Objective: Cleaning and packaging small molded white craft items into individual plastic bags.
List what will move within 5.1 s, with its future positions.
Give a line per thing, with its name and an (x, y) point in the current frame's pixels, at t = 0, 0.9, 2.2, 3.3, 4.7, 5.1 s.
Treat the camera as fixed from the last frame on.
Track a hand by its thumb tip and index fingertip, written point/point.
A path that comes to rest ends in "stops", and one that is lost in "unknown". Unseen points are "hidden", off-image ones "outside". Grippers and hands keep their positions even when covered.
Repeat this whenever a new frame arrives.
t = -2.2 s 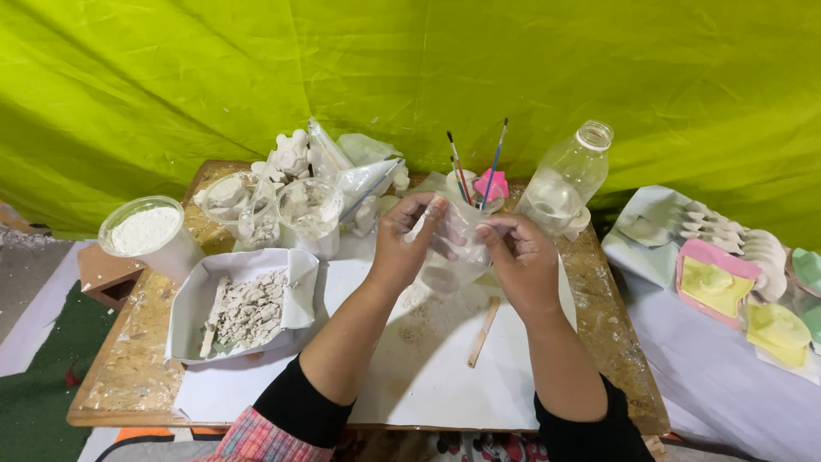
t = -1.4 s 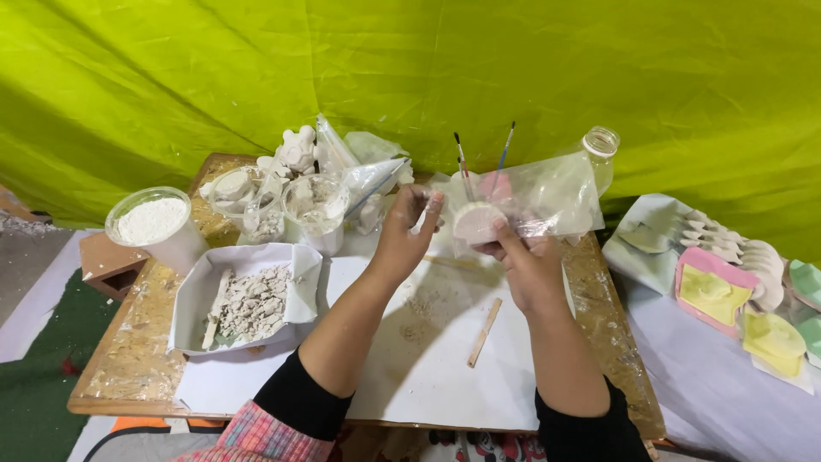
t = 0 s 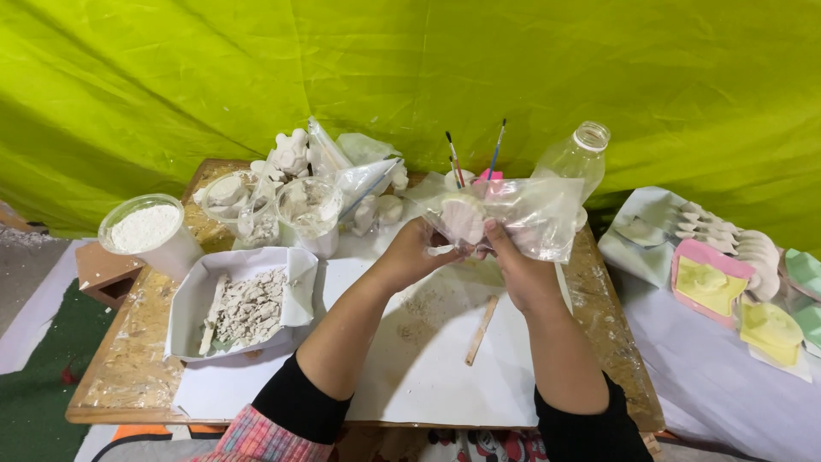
clear plastic bag: (511, 218) (495, 207) (427, 184) (430, 195) (442, 199) (439, 199)
round ridged white plaster piece: (462, 218) (444, 210) (407, 225) (404, 227) (419, 229) (421, 229)
blue paintbrush with yellow band: (457, 164) (457, 164) (457, 164) (475, 160) (450, 155) (435, 171)
left hand: (469, 253)/(463, 237) (446, 214)/(440, 216) (387, 191)/(397, 204) (382, 187)/(389, 205) (399, 201)/(417, 204) (402, 198)/(425, 202)
right hand: (503, 224)/(505, 243) (515, 212)/(511, 232) (489, 219)/(495, 202) (466, 194)/(465, 168) (465, 163)/(465, 126) (447, 169)/(442, 165)

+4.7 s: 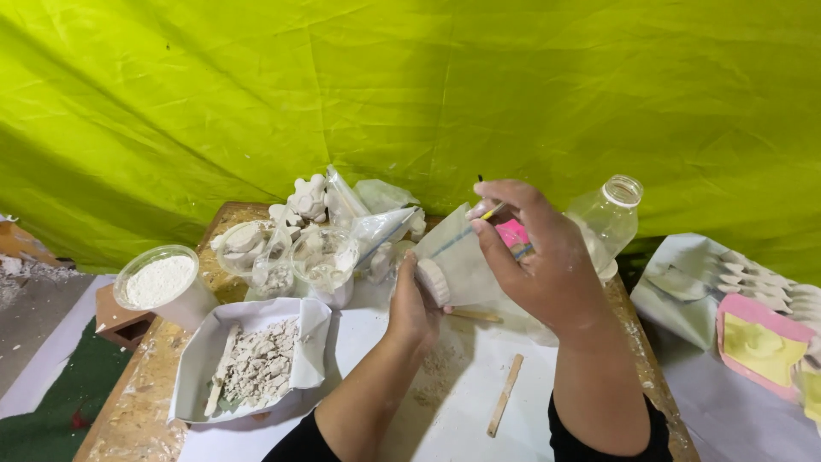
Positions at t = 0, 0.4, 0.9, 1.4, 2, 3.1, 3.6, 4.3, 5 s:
clear plastic bag: (455, 257) (452, 255) (446, 247) (434, 241) (439, 242) (443, 242) stops
blue paintbrush with yellow band: (462, 234) (447, 245) (440, 240) (428, 248) (429, 249) (432, 251) stops
left hand: (412, 251)/(430, 254) (414, 249)/(439, 253) (409, 247)/(437, 261) (394, 243)/(424, 255) (395, 246)/(420, 258) stops
right hand: (479, 229)/(478, 192) (459, 233)/(455, 227) (451, 229)/(464, 234) (499, 233)/(503, 245) (490, 272)/(483, 247) (473, 261)/(488, 256) (482, 256)/(491, 252) (473, 258)/(486, 264) (469, 250)/(487, 269)

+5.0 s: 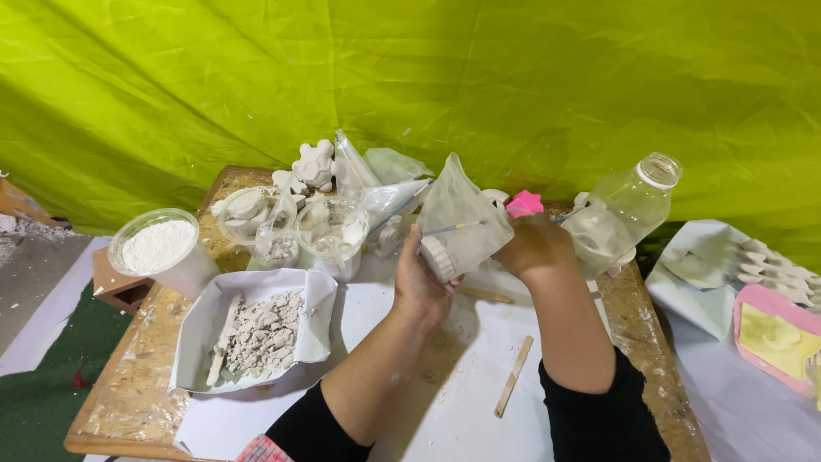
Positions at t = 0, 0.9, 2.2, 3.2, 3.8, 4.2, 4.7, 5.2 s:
clear plastic bag: (462, 221) (461, 219) (468, 217) (477, 232) (431, 246) (439, 234) (459, 223) (494, 230)
blue paintbrush with yellow band: (452, 228) (449, 228) (457, 225) (467, 237) (456, 233) (449, 230) (452, 230) (485, 234)
small strip of paint pots: hidden hidden (532, 193) (584, 165) (440, 235) (483, 205) (547, 160) (553, 202)
left hand: (414, 223)/(439, 236) (411, 222)/(437, 235) (417, 221)/(435, 236) (422, 227)/(437, 220) (402, 221)/(413, 231) (389, 230)/(393, 240) (392, 223)/(404, 232) (427, 229)/(427, 224)
right hand: (486, 229)/(502, 249) (479, 245)/(497, 247) (528, 218)/(529, 177) (620, 161)/(622, 124) (465, 187)/(435, 196) (476, 167)/(439, 192) (543, 172)/(563, 133) (548, 217)/(547, 184)

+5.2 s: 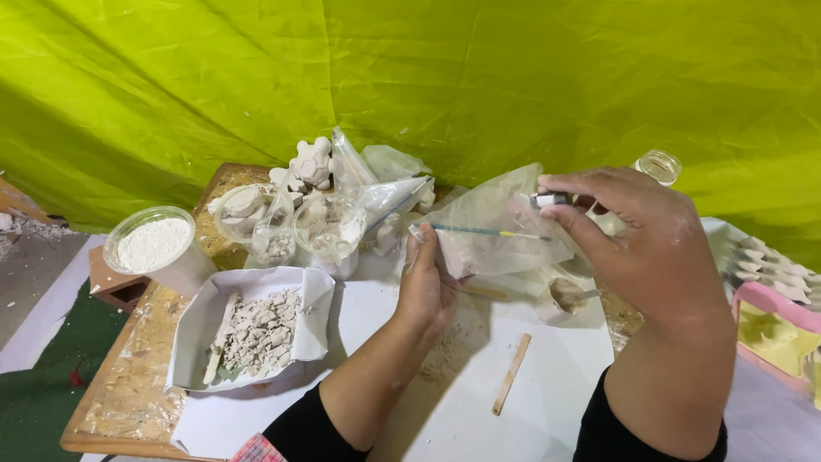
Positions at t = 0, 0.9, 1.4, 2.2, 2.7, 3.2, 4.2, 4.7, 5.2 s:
clear plastic bag: (494, 228) (502, 245) (482, 236) (506, 201) (502, 240) (512, 260) (487, 275) (478, 280) (477, 284)
round ridged white plaster piece: (454, 254) (462, 279) (452, 269) (490, 256) (498, 278) (495, 315) (463, 317) (460, 328) (460, 325)
blue paintbrush with yellow band: (485, 232) (497, 252) (473, 234) (493, 224) (488, 278) (497, 290) (462, 297) stops
small strip of paint pots: (554, 200) (544, 225) (517, 229) (527, 205) hidden hidden hidden hidden hidden
left hand: (427, 227)/(427, 222) (450, 228)/(484, 231) (427, 224)/(467, 225) (462, 238)/(468, 237) (483, 245)/(482, 244) (472, 244)/(486, 247) (447, 229)/(453, 230) (460, 235)/(469, 228) (462, 237)/(474, 230)
right hand: (549, 215)/(548, 182) (547, 202)/(532, 203) (521, 235)/(521, 203) (585, 163)/(576, 159) (560, 199)/(547, 191) (547, 255)/(596, 200) (526, 253)/(544, 233) (505, 272)/(510, 245) (509, 265)/(510, 255)

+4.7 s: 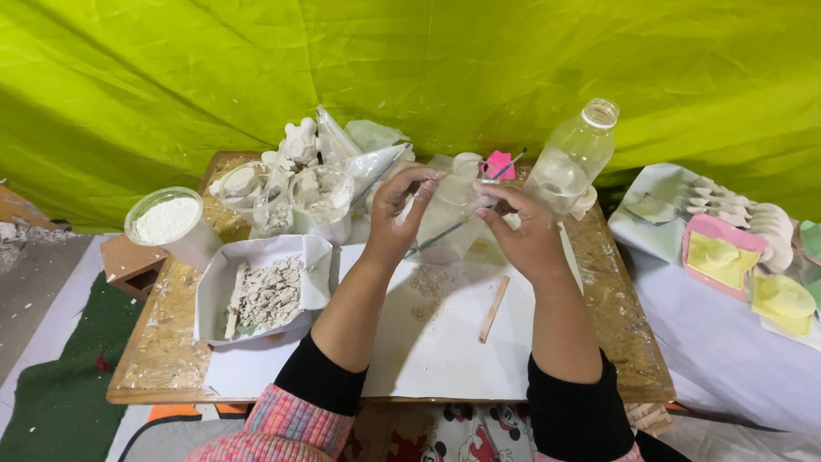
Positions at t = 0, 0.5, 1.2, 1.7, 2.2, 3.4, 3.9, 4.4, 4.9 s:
clear plastic bag: (452, 218) (451, 222) (452, 226) (454, 232) (448, 229) (444, 217) (427, 174) (442, 106) (407, 119)
round ridged white plaster piece: (440, 259) (440, 258) (438, 256) hidden hidden hidden (430, 195) (441, 136) hidden
blue paintbrush with yellow band: (437, 237) (441, 234) (433, 241) (447, 232) (437, 237) hidden (411, 167) (438, 84) (425, 94)
left hand: (432, 180)/(439, 173) (434, 182)/(444, 175) (434, 184)/(438, 181) (463, 212)/(465, 206) (447, 207)/(456, 191) (441, 223)/(442, 210) (424, 166)/(415, 161) (443, 97)/(436, 89) (399, 108)/(397, 104)
right hand: (475, 210)/(476, 186) (478, 205)/(478, 196) (489, 200)/(488, 184) (488, 199)/(489, 182) (463, 224)/(465, 209) (472, 211)/(476, 201) (500, 192)/(505, 178) (527, 180)/(530, 171) (514, 184)/(519, 172)

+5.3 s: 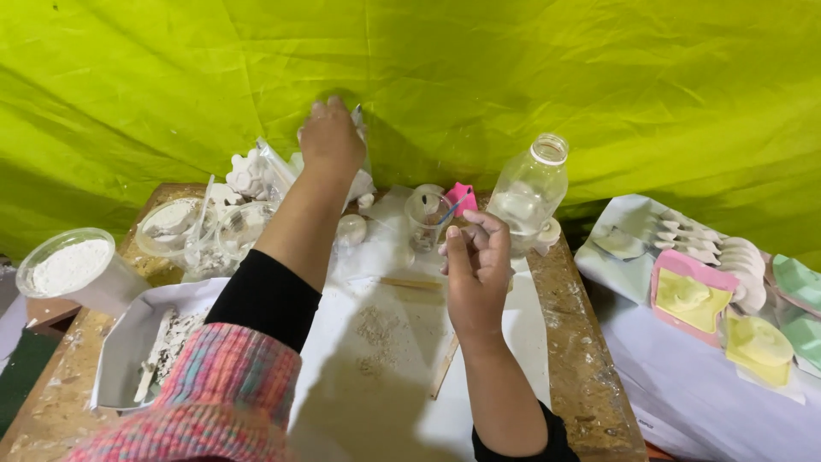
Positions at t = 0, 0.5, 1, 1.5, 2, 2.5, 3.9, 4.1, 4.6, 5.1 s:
clear plastic bag: hidden (386, 244) (386, 244) (386, 244) (386, 244) (385, 235) (385, 242) (382, 242) (365, 235) (345, 227)
white molded plaster figure: hidden hidden hidden hidden hidden hidden (567, 183) (581, 175) (612, 193) (530, 226)
left hand: (357, 133)/(337, 115) (354, 264)/(353, 248) (360, 279)/(351, 250) (358, 285)/(353, 250) (365, 275)/(356, 247) (357, 249)/(359, 244) (360, 235)/(360, 234) (361, 237)/(361, 235) (348, 238)/(351, 237) (353, 261)/(346, 236)
right hand: (457, 231)/(465, 216) (445, 244)/(453, 228) (479, 243)/(488, 232) (617, 226)/(625, 225) (572, 217)/(581, 208) (535, 195)/(546, 193) (574, 174)/(564, 189) (599, 183)/(582, 183) (612, 212)/(624, 177) (582, 229)/(528, 222)

